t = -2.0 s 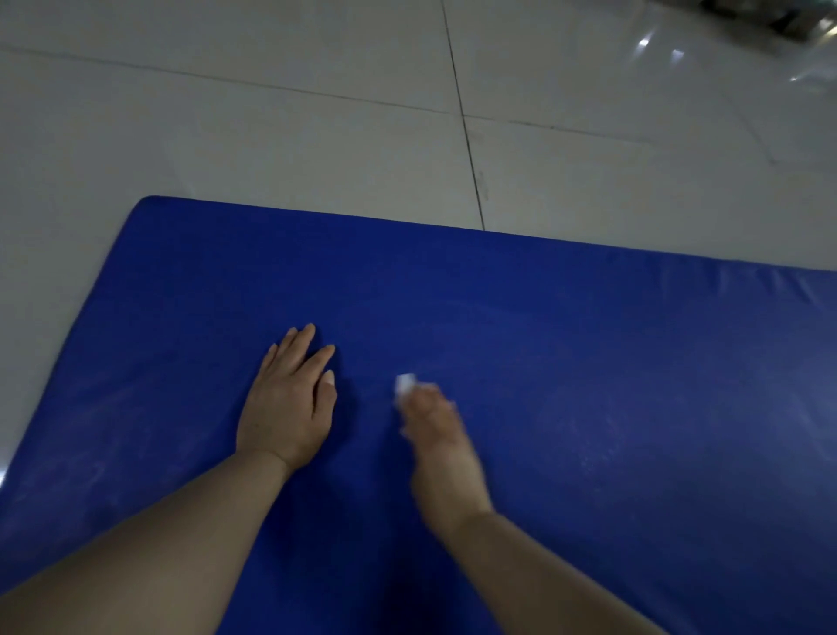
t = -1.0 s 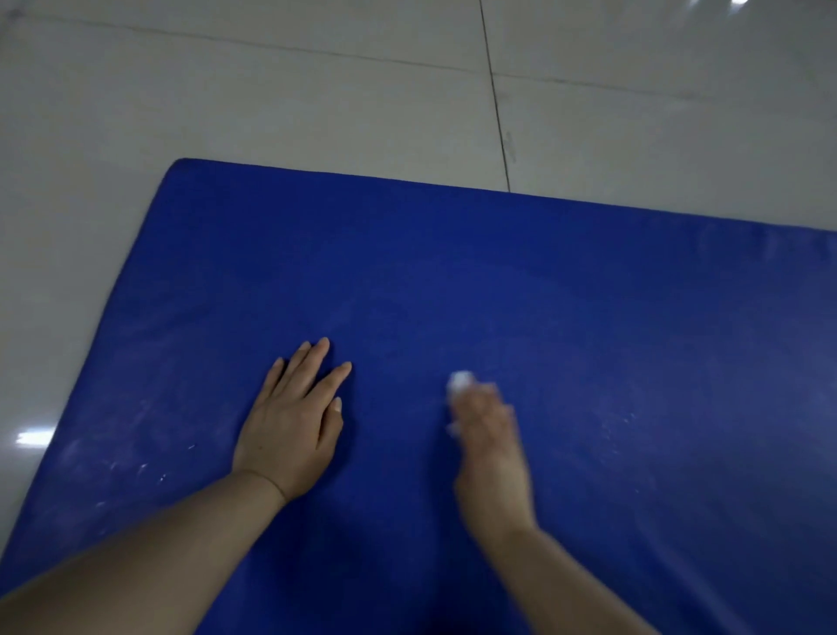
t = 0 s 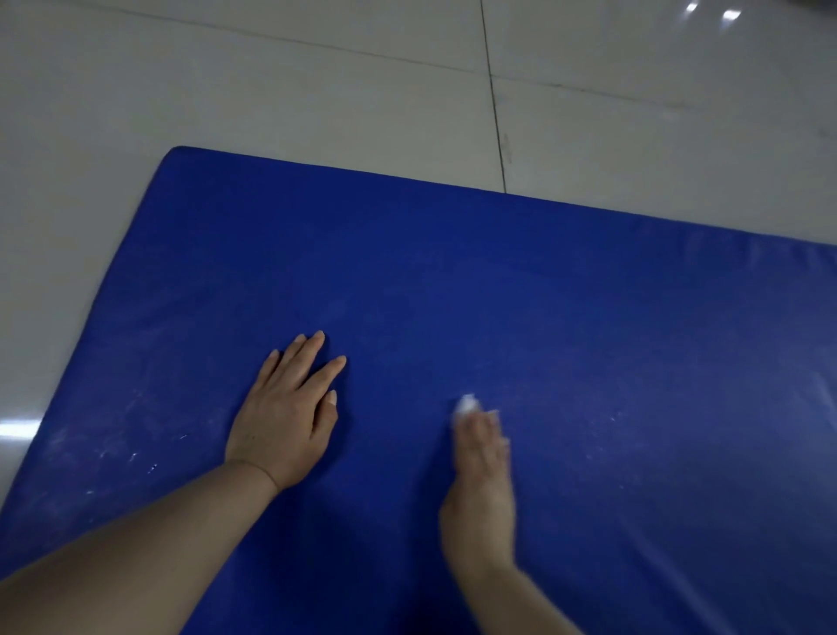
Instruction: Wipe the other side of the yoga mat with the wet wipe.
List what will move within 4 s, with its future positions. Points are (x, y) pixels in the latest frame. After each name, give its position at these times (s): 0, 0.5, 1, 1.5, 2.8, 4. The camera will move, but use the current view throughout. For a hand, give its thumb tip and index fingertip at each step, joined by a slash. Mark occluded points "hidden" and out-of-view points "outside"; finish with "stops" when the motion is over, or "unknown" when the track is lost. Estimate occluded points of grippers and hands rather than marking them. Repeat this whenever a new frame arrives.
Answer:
white wet wipe: (468, 408) (548, 427) (497, 445) (474, 465) (466, 447) (462, 450)
left hand: (330, 388)/(335, 360) (331, 388)/(335, 360) (332, 396)/(335, 362) (350, 473)/(364, 445) (347, 482)/(364, 455) (342, 485)/(371, 439)
right hand: (471, 477)/(476, 402) (545, 495)/(551, 418) (509, 505)/(499, 448) (495, 531)/(474, 467) (438, 502)/(455, 441) (468, 506)/(455, 445)

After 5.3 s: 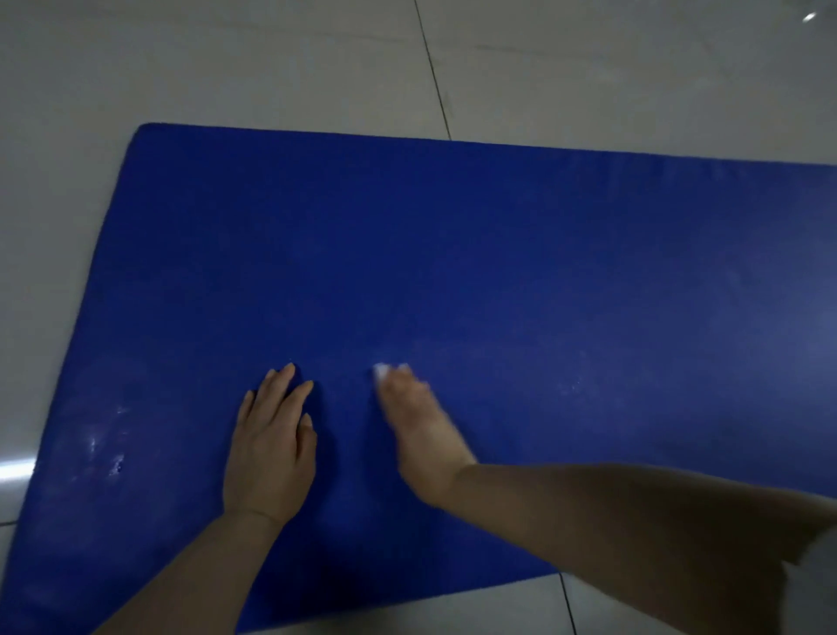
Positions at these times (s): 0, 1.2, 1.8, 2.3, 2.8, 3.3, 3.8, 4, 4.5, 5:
white wet wipe: (387, 374) (449, 457) (546, 403) (523, 368) (337, 509) (479, 340) (474, 319) (471, 322) (488, 162) (475, 176)
left hand: (298, 416)/(304, 386) (300, 412)/(307, 383) (302, 406)/(308, 380) (300, 407)/(306, 380) (308, 411)/(309, 382) (431, 338)/(419, 298) (435, 360)/(425, 342) (421, 343)/(428, 297) (442, 209)/(423, 182) (443, 213)/(423, 209)
right hand: (396, 432)/(415, 372) (433, 525)/(437, 453) (537, 459)/(554, 398) (530, 424)/(529, 361) (370, 530)/(334, 521) (505, 359)/(472, 338) (493, 357)/(463, 315) (491, 368)/(462, 325) (488, 179)/(491, 150) (491, 164)/(478, 158)

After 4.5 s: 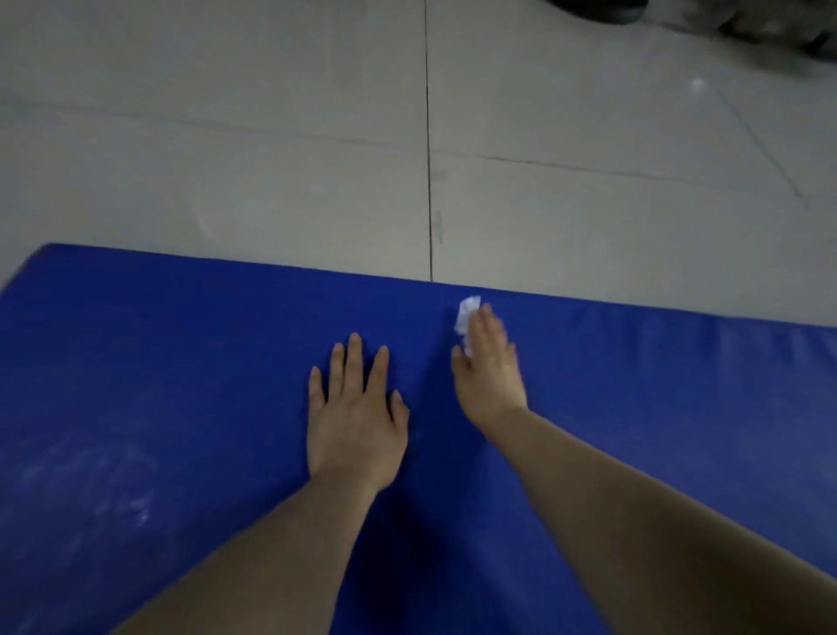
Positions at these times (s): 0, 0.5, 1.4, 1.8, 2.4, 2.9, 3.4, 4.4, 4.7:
white wet wipe: (468, 321) (447, 339) (469, 292) (571, 318) (667, 411) (464, 399) (452, 441) (614, 488) (526, 515)
left hand: (392, 385)/(376, 340) (391, 393)/(376, 370) (386, 386)/(374, 356) (381, 386)/(373, 344) (365, 454)/(362, 419) (341, 475)/(346, 441) (337, 482)/(345, 440) (336, 471)/(344, 434) (335, 469)/(346, 432)
right hand: (465, 345)/(474, 304) (468, 329)/(457, 312) (450, 304)/(439, 268) (540, 318)/(552, 285) (643, 413)/(647, 368) (451, 421)/(438, 372) (425, 474)/(434, 415) (593, 502)/(599, 447) (489, 531)/(512, 475)

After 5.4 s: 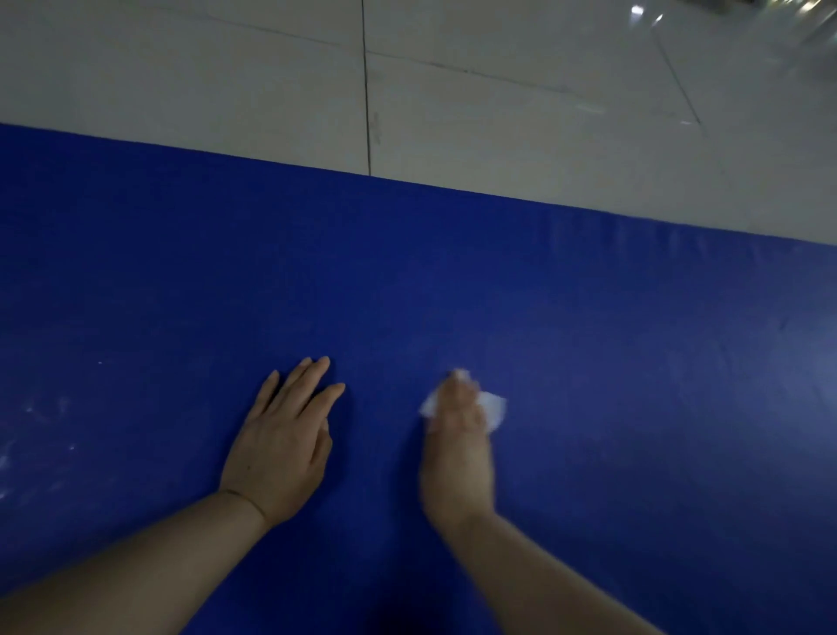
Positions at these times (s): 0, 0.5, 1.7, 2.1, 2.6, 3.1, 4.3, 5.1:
white wet wipe: (468, 406) (593, 422) (519, 438) (516, 436) (516, 438) (519, 441) (357, 527) (385, 558)
left hand: (320, 417)/(332, 387) (321, 412)/(332, 382) (328, 456)/(338, 420) (330, 454)/(337, 424) (335, 452)/(345, 406) (346, 462)/(347, 401) (322, 504)/(328, 442) (310, 514)/(325, 455)
right hand: (448, 422)/(454, 371) (579, 427)/(591, 387) (498, 456)/(502, 405) (488, 455)/(495, 406) (486, 455)/(497, 409) (488, 451)/(498, 403) (316, 589)/(300, 527) (405, 610)/(385, 548)

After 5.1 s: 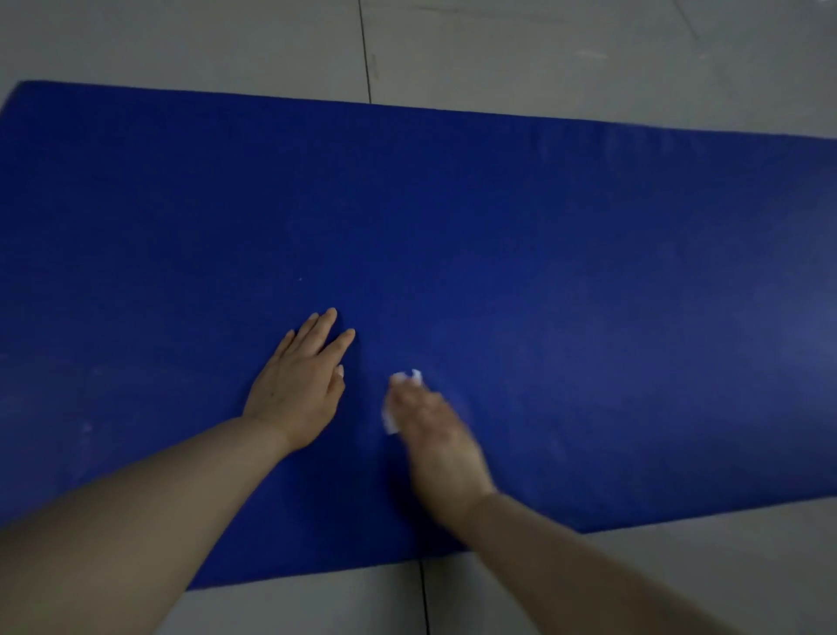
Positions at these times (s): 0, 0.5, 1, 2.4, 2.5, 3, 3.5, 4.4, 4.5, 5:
white wet wipe: (402, 395) (561, 354) (305, 472) (542, 300) (571, 244) (567, 197) (564, 195) (483, 119) (484, 118) (631, 138)
left hand: (337, 356)/(346, 315) (337, 355)/(348, 316) (342, 358)/(350, 318) (451, 311)/(452, 268) (458, 302)/(457, 259) (464, 308)/(454, 289) (475, 255)/(469, 231) (496, 214)/(468, 203) (496, 215)/(469, 205) (496, 207)/(468, 188)
right hand: (421, 435)/(401, 386) (556, 377)/(554, 340) (355, 502)/(308, 467) (563, 338)/(536, 296) (585, 283)/(570, 247) (565, 222)/(571, 195) (561, 223)/(567, 195) (490, 126)/(481, 104) (496, 134)/(485, 107) (618, 146)/(628, 117)

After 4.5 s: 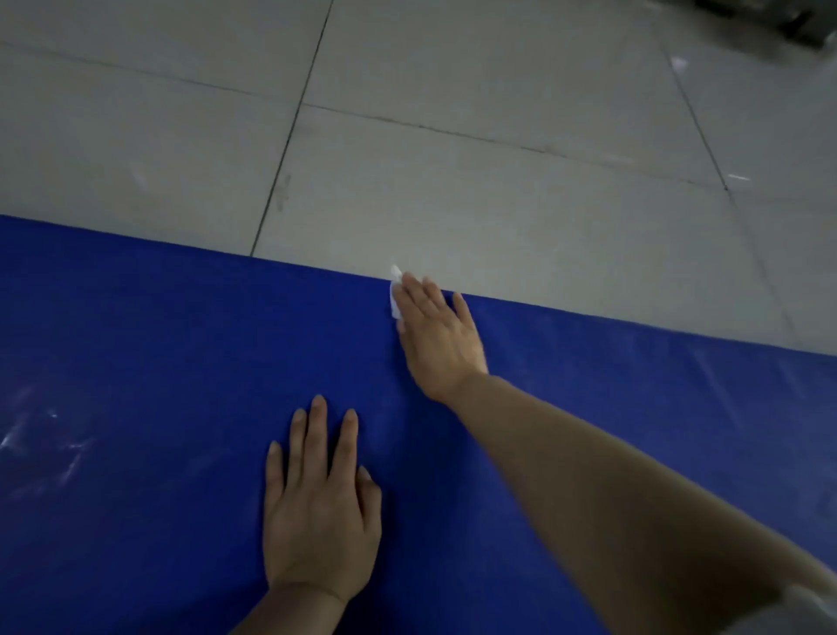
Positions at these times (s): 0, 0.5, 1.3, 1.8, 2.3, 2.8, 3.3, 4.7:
white wet wipe: (399, 292) (609, 346) (555, 391) (697, 489) (592, 499) (489, 572) (605, 610) outside
left hand: (360, 472)/(342, 426) (360, 464)/(337, 411) (358, 461)/(343, 402) (359, 460)/(344, 399) (381, 562)/(396, 508) (381, 557)/(405, 499) (381, 555)/(402, 501) outside/(401, 633)
right hand: (411, 318)/(404, 277) (589, 353)/(610, 313) (526, 410)/(543, 352) (666, 484)/(694, 446) (579, 521)/(573, 458) (454, 620)/(450, 539) (580, 627)/(593, 561) outside

